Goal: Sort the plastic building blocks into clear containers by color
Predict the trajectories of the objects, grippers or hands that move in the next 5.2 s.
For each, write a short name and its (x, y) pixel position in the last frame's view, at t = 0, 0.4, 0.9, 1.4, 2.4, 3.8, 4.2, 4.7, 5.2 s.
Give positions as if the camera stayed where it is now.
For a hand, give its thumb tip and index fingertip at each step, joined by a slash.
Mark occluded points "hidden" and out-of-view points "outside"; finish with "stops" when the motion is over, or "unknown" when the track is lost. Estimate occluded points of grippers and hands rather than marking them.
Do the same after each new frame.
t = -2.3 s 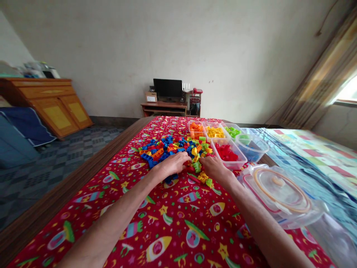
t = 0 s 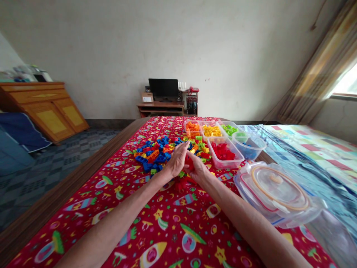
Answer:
handful of red blocks: (189, 163) (201, 147) (220, 146) hidden hidden hidden hidden hidden hidden
handful of yellow blocks: hidden hidden hidden hidden (172, 155) (174, 154) (178, 156) (174, 154) (179, 155)
left hand: (185, 149)/(192, 144) (183, 145)/(188, 143) (209, 191)/(213, 179) (192, 177)/(195, 172) (174, 157)/(177, 157) (181, 148)/(176, 152) (180, 146)/(176, 149) (177, 154)/(179, 153) (185, 150)/(185, 142)
right hand: (185, 150)/(185, 154) (200, 139)/(199, 139) (219, 142)/(219, 139) (196, 157)/(195, 157) (199, 162)/(192, 164) (182, 149)/(179, 150) (179, 149)/(176, 149) (177, 157)/(175, 145) (183, 145)/(176, 148)

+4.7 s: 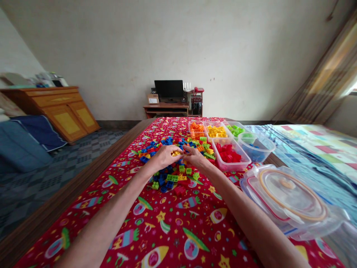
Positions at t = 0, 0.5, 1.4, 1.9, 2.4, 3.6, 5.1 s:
handful of yellow blocks: (178, 155) (183, 157) (187, 154) (214, 130) hidden hidden hidden
left hand: (181, 155)/(183, 154) (189, 151)/(189, 143) (176, 156)/(178, 150) (175, 156)/(179, 149) (175, 156)/(178, 149) (177, 158)/(178, 159) (179, 155)/(179, 153)
right hand: (181, 159)/(179, 146) (187, 146)/(180, 149) (184, 147)/(184, 148) (214, 121)/(215, 120) (220, 112)/(221, 113) (189, 151)/(186, 152) (192, 145)/(188, 148)

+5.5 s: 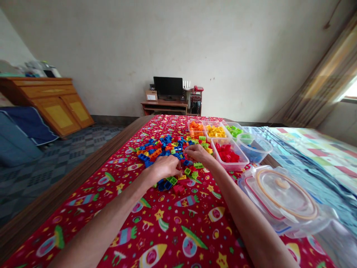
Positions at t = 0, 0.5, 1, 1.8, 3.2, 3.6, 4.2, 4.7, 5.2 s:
handful of yellow blocks: (189, 154) (184, 155) (179, 156) hidden (191, 153) (191, 155) (185, 160) stops
left hand: (181, 174)/(179, 172) (173, 176)/(174, 177) (176, 154)/(172, 156) (176, 144)/(172, 146) (171, 149)/(173, 150) (166, 159)/(167, 160) (178, 152)/(176, 151) (173, 146)/(174, 147) (182, 158)/(184, 158)
right hand: (185, 153)/(183, 157) (179, 165)/(179, 166) (180, 155)/(181, 160) (191, 146)/(190, 149) (190, 139)/(190, 145) (187, 143)/(189, 146) (178, 145)/(176, 152) (179, 149)/(177, 150) (183, 141)/(182, 151)

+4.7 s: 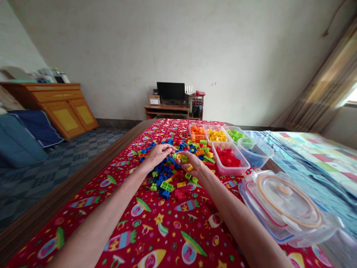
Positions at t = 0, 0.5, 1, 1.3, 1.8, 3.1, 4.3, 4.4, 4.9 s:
handful of yellow blocks: (186, 163) (188, 163) (188, 162) (198, 151) (212, 135) hidden hidden hidden hidden
left hand: (174, 150)/(176, 151) (183, 162)/(184, 162) (170, 151)/(171, 144) (168, 155)/(172, 150) (168, 157)/(172, 155) (168, 155)/(174, 146) (183, 160)/(184, 160) (183, 158)/(183, 159) (176, 155)/(176, 155)
right hand: (180, 152)/(178, 153) (184, 144)/(183, 154) (185, 151)/(185, 153) (177, 146)/(181, 153) (205, 127)/(207, 133) (192, 162)/(188, 162) (194, 164)/(190, 161) (195, 163)/(191, 160) (189, 169)/(185, 166)

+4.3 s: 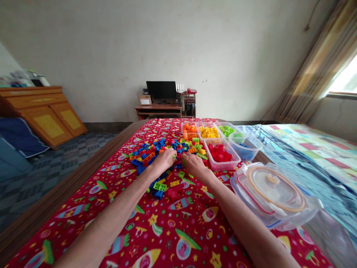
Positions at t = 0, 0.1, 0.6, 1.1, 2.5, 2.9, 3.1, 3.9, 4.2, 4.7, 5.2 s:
handful of green blocks: hidden hidden hidden (183, 156) hidden (185, 163) (185, 160) (189, 159) (190, 157) (228, 114) (229, 125)
left hand: (176, 160)/(176, 159) (175, 157)/(175, 158) (168, 155)/(168, 155) (170, 153)/(169, 155) (182, 170)/(182, 170) (182, 146)/(181, 146) (188, 152)/(189, 150) (190, 154)/(191, 146) (183, 148)/(188, 145) (168, 148)/(173, 147) (169, 148)/(174, 150)
right hand: (186, 163)/(182, 160) (187, 162)/(184, 158) (182, 168)/(178, 165) (179, 160)/(179, 157) (189, 175)/(188, 175) (181, 150)/(181, 155) (187, 150)/(183, 153) (188, 147)/(188, 150) (188, 147)/(190, 147) (218, 106)/(222, 108) (222, 120)/(227, 122)

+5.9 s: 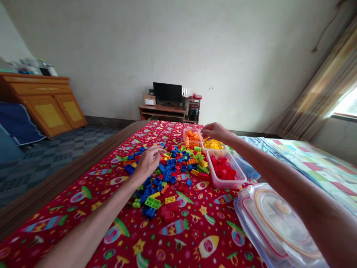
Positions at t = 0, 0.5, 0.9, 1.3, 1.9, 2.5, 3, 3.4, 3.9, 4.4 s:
left hand: (161, 153)/(166, 155) (145, 153)/(148, 148) (149, 158)/(150, 156) (165, 167)/(168, 164) (151, 154)/(157, 154) (158, 155)/(161, 152) (163, 156)/(163, 155) (165, 156)/(167, 153) (163, 155)/(167, 156) (171, 160)/(169, 162)
right hand: (202, 134)/(201, 135) (172, 152)/(176, 152) (155, 180)/(157, 170) (182, 168)/(175, 164) (178, 161)/(174, 164) (178, 169)/(171, 166) (177, 169)/(171, 166) (177, 168)/(171, 166) (181, 163)/(174, 161) (170, 158)/(170, 155)

